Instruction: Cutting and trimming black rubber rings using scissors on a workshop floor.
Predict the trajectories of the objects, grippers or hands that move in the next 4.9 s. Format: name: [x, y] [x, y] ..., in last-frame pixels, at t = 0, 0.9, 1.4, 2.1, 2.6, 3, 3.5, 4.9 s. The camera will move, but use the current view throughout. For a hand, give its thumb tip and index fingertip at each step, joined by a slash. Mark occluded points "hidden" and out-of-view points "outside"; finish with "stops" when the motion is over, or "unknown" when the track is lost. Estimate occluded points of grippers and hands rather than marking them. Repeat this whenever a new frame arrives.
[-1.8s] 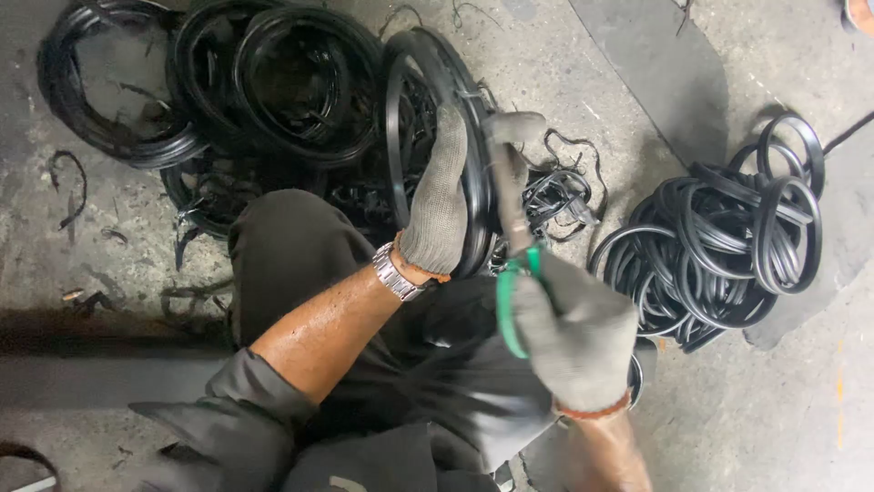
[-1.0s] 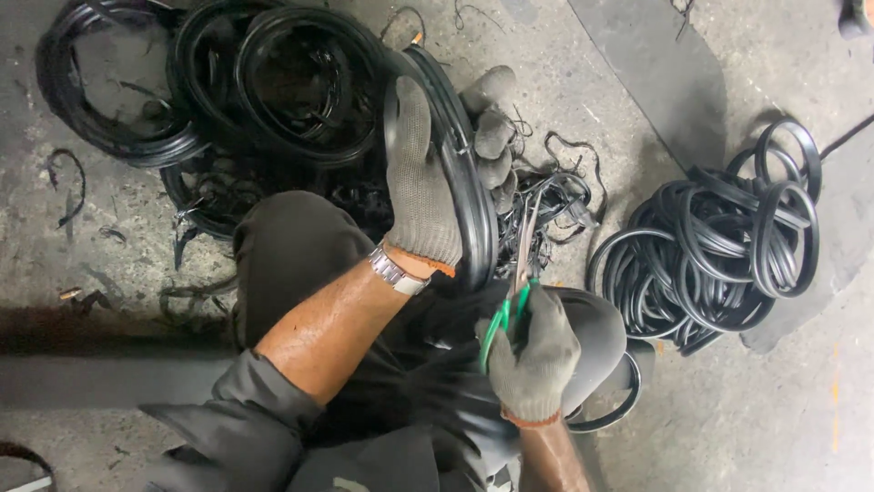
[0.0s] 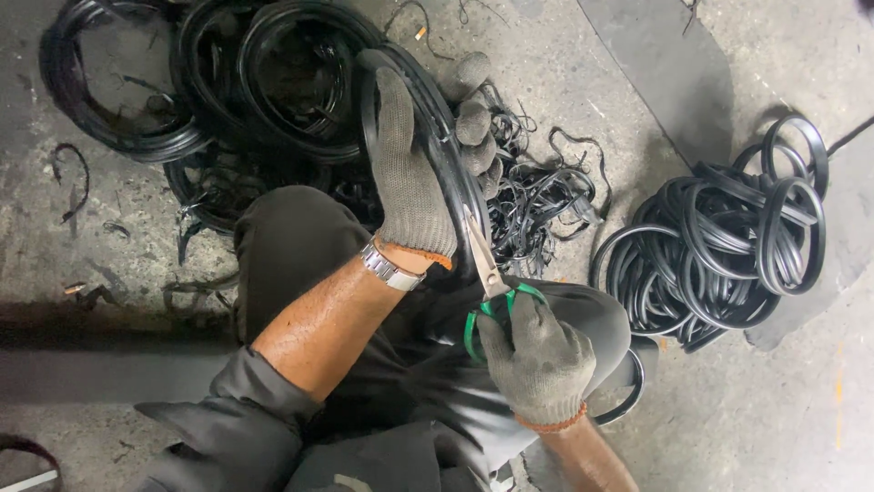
green-handled scissors: [494, 284] [497, 293] [509, 307] [497, 293] [497, 295] [495, 291] [498, 281] [507, 256]
left hand: [382, 74]/[482, 68] [384, 99]/[474, 96] [372, 68]/[474, 73] [375, 75]/[462, 78] [374, 89]/[482, 82] [381, 86]/[482, 80] [402, 96]/[501, 87] [454, 119]/[532, 127]
right hand: [478, 315]/[518, 291] [482, 321]/[521, 301] [513, 332]/[525, 322] [486, 325]/[512, 311] [486, 326]/[517, 302] [480, 324]/[519, 298] [484, 321]/[511, 301] [497, 294]/[519, 279]

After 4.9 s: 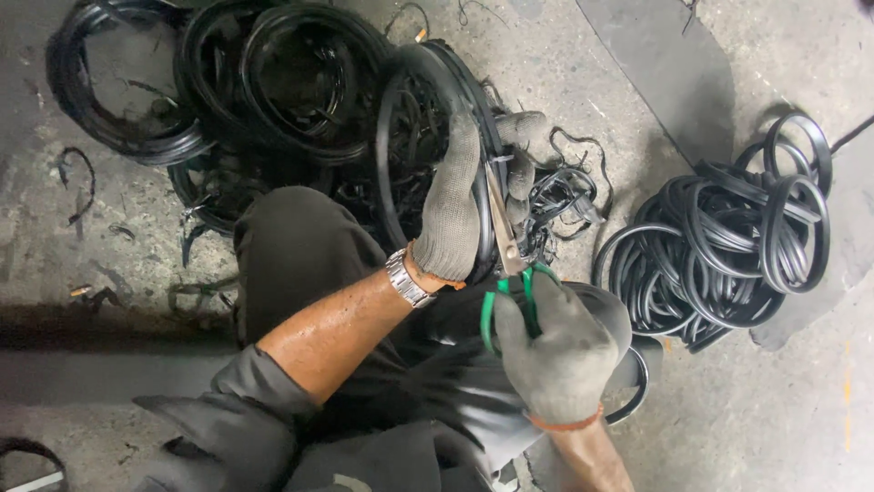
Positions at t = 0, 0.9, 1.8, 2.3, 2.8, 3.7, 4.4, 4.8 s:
green-handled scissors: [511, 257] [503, 288] [519, 237] [639, 266] [523, 260] [492, 321] [495, 296] [496, 279]
black rubber ring: [440, 161] [434, 157] [440, 152] [453, 157] [476, 192] [423, 169] [414, 163] [414, 163]
left hand: [458, 119]/[537, 128] [435, 110]/[519, 112] [454, 127]/[527, 137] [439, 123]/[543, 147] [414, 118]/[528, 128] [383, 95]/[490, 76] [398, 106]/[468, 108] [403, 102]/[501, 88]
right hand: [500, 294]/[523, 280] [487, 320]/[522, 306] [508, 275]/[541, 248] [651, 258]/[616, 260] [487, 289]/[499, 283] [481, 353]/[513, 327] [479, 331]/[509, 313] [478, 316]/[521, 300]

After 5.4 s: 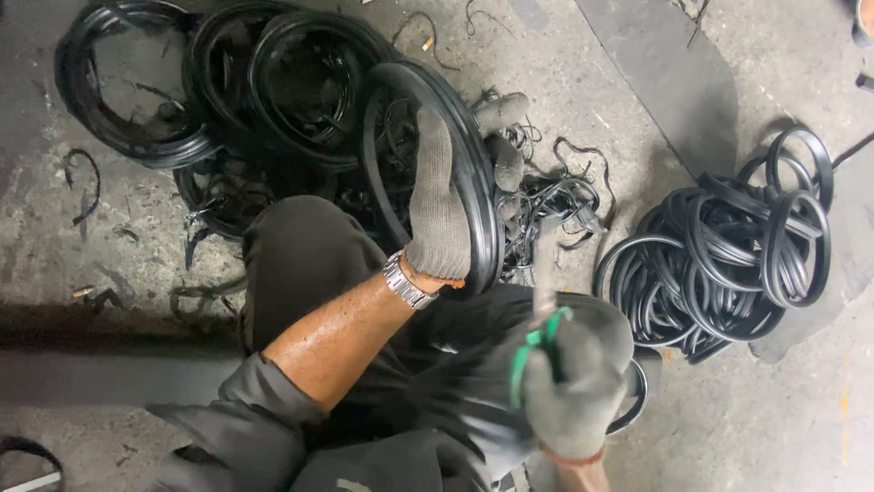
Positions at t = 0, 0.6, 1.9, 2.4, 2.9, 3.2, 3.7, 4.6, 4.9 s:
green-handled scissors: [544, 309] [503, 302] [496, 307] [462, 310] [484, 280] [539, 250] [501, 306] [498, 278] [517, 273]
black rubber ring: [433, 178] [425, 173] [444, 167] [455, 173] [466, 169] [503, 171] [500, 195] [495, 174] [492, 184]
left hand: [423, 118]/[521, 114] [422, 116]/[510, 109] [476, 120]/[467, 132] [458, 115]/[476, 132] [489, 140]/[497, 145] [521, 181]/[522, 164] [506, 161]/[515, 156] [512, 166]/[503, 163] [497, 174]/[498, 173]
right hand: [537, 340]/[560, 314] [486, 335]/[530, 315] [493, 336]/[505, 312] [452, 342]/[477, 318] [471, 316]/[492, 296] [529, 269]/[540, 259] [496, 335]/[504, 313] [485, 308]/[504, 288] [512, 297]/[517, 281]

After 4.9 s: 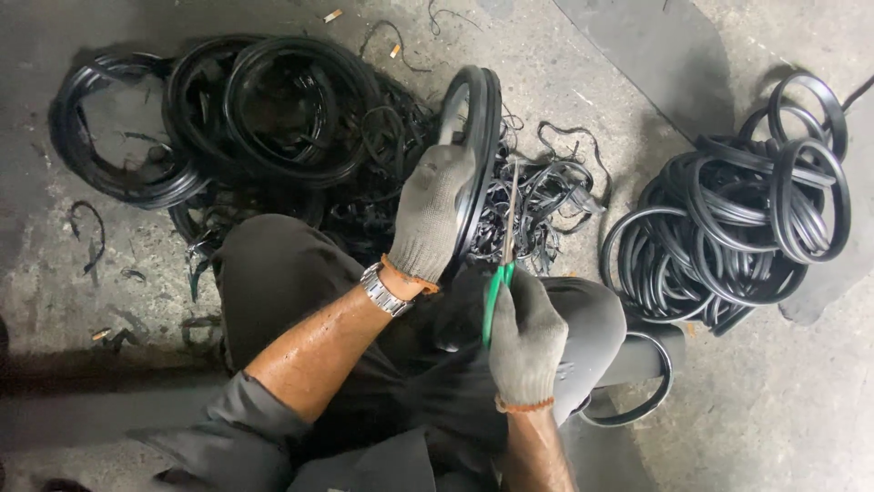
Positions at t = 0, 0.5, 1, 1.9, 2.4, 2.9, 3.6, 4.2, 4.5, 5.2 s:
green-handled scissors: [505, 262] [464, 310] [462, 291] [481, 299] [470, 278] [505, 236] [478, 297] [474, 289] [471, 271] [525, 262]
black rubber ring: [466, 175] [451, 180] [441, 169] [454, 169] [450, 163] [470, 161] [458, 172] [462, 166] [460, 160] [478, 181]
left hand: [468, 164]/[472, 164] [458, 137]/[469, 148] [450, 132]/[453, 138] [471, 137]/[475, 148] [464, 134]/[467, 148] [487, 157]/[484, 165] [473, 145]/[472, 160] [467, 142]/[467, 153] [463, 137]/[460, 144] [477, 147]/[484, 144]
right hand: [502, 287]/[507, 270] [464, 342]/[478, 314] [454, 325]/[478, 300] [484, 328]/[491, 305] [465, 312]/[481, 290] [501, 258]/[512, 246] [477, 334]/[491, 307] [466, 323]/[485, 298] [461, 307]/[480, 285] [519, 292]/[516, 270]

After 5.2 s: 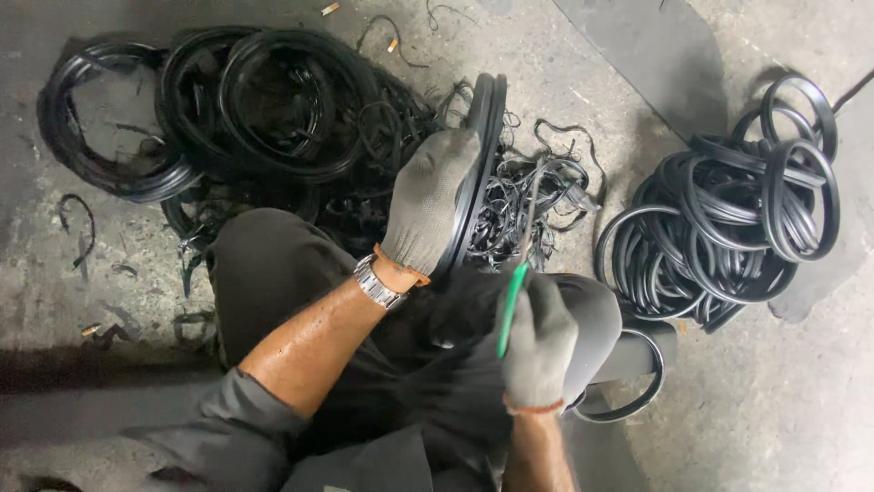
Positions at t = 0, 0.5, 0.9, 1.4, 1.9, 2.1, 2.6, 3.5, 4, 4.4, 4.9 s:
green-handled scissors: [523, 260] [462, 299] [475, 267] [515, 238] [474, 295] [460, 296] [477, 253] [475, 296] [468, 279] [528, 239] [470, 307]
black rubber ring: [475, 178] [444, 166] [463, 161] [487, 169] [463, 172] [453, 160] [467, 156] [454, 180] [448, 166] [472, 174] [450, 178]
left hand: [474, 144]/[481, 140] [455, 130]/[462, 143] [465, 140]/[466, 143] [481, 162]/[485, 167] [474, 131]/[480, 145] [460, 129]/[467, 142] [462, 136]/[469, 137] [476, 142]/[488, 150] [456, 131]/[461, 133] [488, 171]/[484, 167] [460, 134]/[469, 147]
right hand: [516, 289]/[513, 268] [457, 332]/[476, 304] [465, 303]/[481, 279] [507, 267]/[517, 252] [474, 326]/[483, 303] [456, 329]/[472, 303] [470, 282]/[479, 269] [472, 324]/[487, 302] [462, 314]/[479, 294] [521, 266]/[531, 252] [467, 342]/[486, 316]

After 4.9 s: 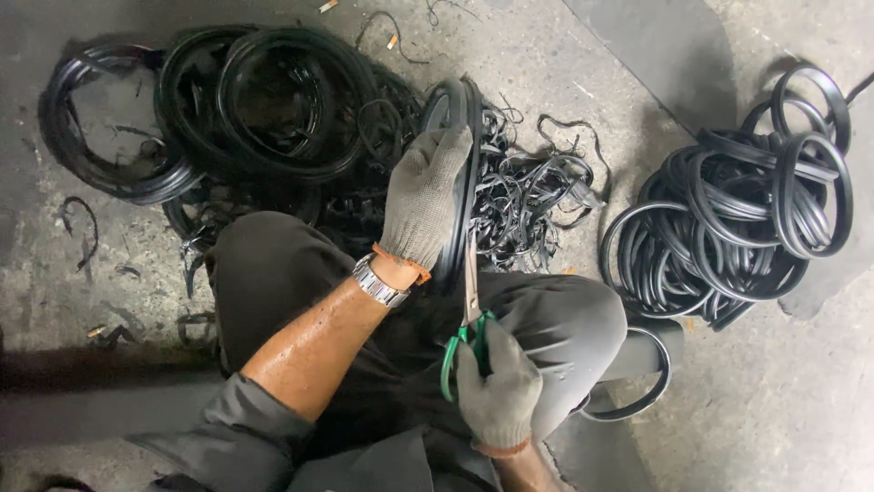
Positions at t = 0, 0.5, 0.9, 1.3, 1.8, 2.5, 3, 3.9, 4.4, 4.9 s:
green-handled scissors: [471, 309] [492, 272] [511, 277] [470, 311] [476, 275] [467, 312] [466, 303] [517, 260] [464, 304] [472, 269]
black rubber ring: [449, 180] [464, 170] [480, 186] [461, 183] [457, 174] [447, 175] [449, 169] [473, 181] [449, 173] [457, 167]
left hand: [459, 137]/[469, 149] [484, 158]/[483, 158] [491, 170]/[491, 168] [473, 144]/[479, 155] [465, 142]/[467, 146] [463, 138]/[467, 157] [458, 132]/[472, 150] [484, 172]/[489, 150] [456, 136]/[462, 141] [459, 141]/[461, 137]
right hand: [468, 344]/[486, 318] [484, 302]/[495, 283] [505, 306]/[509, 286] [466, 342]/[483, 318] [470, 306]/[485, 285] [466, 347]/[481, 321] [460, 336]/[479, 310] [514, 289]/[517, 271] [461, 334]/[477, 311] [466, 299]/[477, 279]

